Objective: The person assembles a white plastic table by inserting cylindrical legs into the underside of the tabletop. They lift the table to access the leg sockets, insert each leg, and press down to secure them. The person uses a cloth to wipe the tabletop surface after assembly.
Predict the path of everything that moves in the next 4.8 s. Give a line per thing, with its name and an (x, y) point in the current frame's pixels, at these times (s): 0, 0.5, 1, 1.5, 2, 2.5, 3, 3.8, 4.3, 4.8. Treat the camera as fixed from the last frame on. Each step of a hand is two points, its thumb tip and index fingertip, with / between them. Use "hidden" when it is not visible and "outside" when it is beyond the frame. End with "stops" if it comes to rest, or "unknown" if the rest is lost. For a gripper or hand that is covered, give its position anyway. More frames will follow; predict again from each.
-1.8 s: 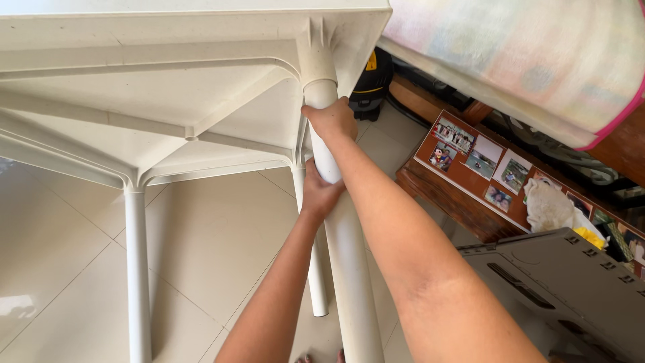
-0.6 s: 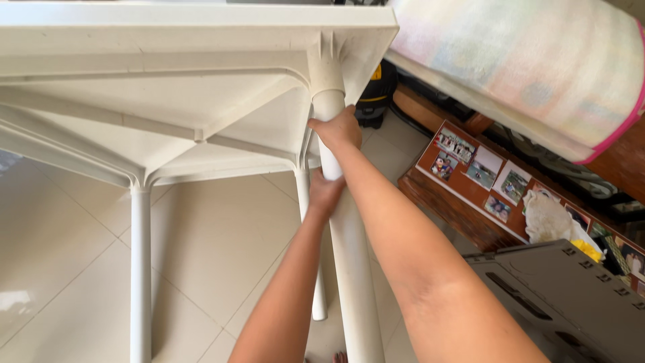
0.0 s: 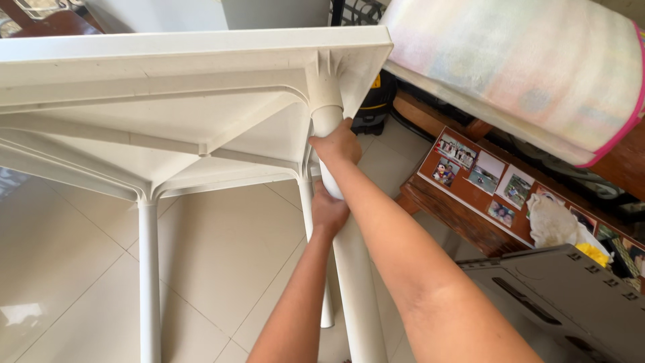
white plastic table: (204, 149) (201, 150) (215, 148) (217, 143) (215, 154) (186, 154) (181, 155) (190, 135) stops
white cylindrical table leg: (350, 247) (350, 251) (347, 253) (341, 243) (340, 260) (337, 243) (338, 256) (334, 224) (335, 213) (339, 218)
left hand: (359, 192)/(330, 182) (362, 186)/(312, 179) (360, 187)/(321, 179) (354, 182)/(321, 173) (345, 187)/(328, 177) (365, 279)/(320, 260) (368, 279)/(319, 264) (347, 171)/(304, 160) (351, 173)/(311, 162) (350, 179)/(300, 159)
right hand: (310, 140)/(345, 126) (306, 134)/(327, 132) (307, 137)/(340, 130) (305, 134)/(336, 125) (307, 143)/(344, 124) (315, 204)/(346, 195) (316, 207)/(340, 209) (297, 117)/(310, 124) (296, 120)/(328, 118) (301, 117)/(306, 130)

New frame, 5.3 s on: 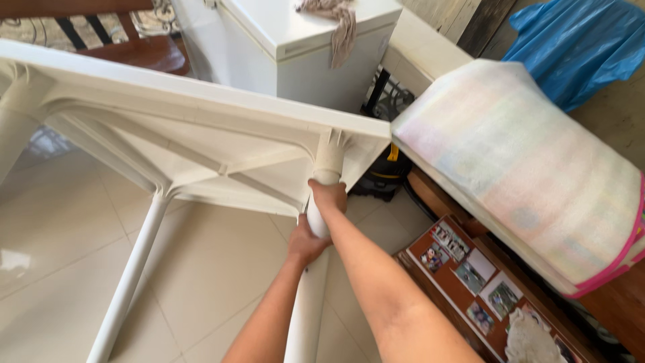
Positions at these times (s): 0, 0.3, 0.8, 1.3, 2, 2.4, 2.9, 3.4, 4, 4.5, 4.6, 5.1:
white plastic table: (224, 168) (221, 169) (221, 167) (221, 169) (216, 180) (220, 178) (226, 179) (230, 177) (232, 177) (236, 180) (244, 182) (372, 214)
white cylindrical table leg: (314, 270) (316, 269) (318, 260) (316, 267) (310, 289) (311, 292) (312, 292) (308, 293) (311, 292) (305, 286) (306, 286) (302, 253)
left hand: (338, 239)/(309, 217) (335, 236)/(301, 217) (334, 236)/(306, 214) (335, 237)/(302, 229) (326, 238)/(314, 231) (331, 247)/(298, 231) (337, 243)/(303, 228) (331, 243)/(312, 225) (338, 248)/(311, 226) (325, 236)/(303, 218) (327, 236)/(297, 206) (358, 258)/(365, 220)
right hand: (310, 183)/(336, 190) (313, 174)/(315, 186) (314, 176)/(327, 189) (306, 174)/(320, 188) (303, 182)/(334, 185) (304, 179)/(327, 188) (306, 176)/(321, 183) (307, 178)/(337, 179) (311, 177)/(330, 184) (300, 172)/(326, 175) (301, 169)/(327, 174) (381, 249)/(380, 238)

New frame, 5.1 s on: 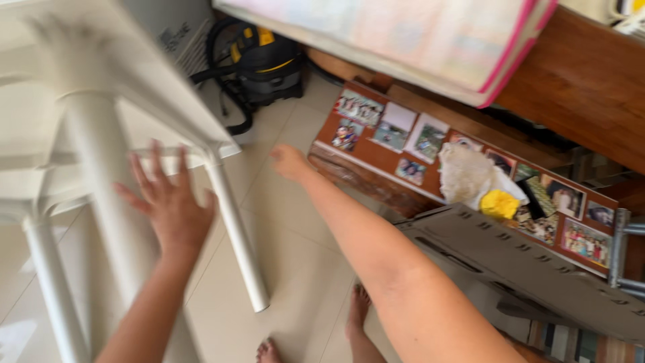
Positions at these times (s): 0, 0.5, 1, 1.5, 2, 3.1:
off-white cloth: (466, 173) (466, 173) (455, 173) (453, 175) (439, 147) outside
left hand: (211, 198)/(183, 149) (417, 173)/(422, 146) (442, 198)/(450, 172) (411, 197)/(411, 169) (390, 192)/(381, 157) (29, 296)/(21, 254)
right hand: (275, 165)/(270, 152) (409, 153)/(410, 161) (417, 192)/(420, 193) (448, 183)/(458, 182) (470, 128)/(471, 123) (111, 308)/(126, 260)

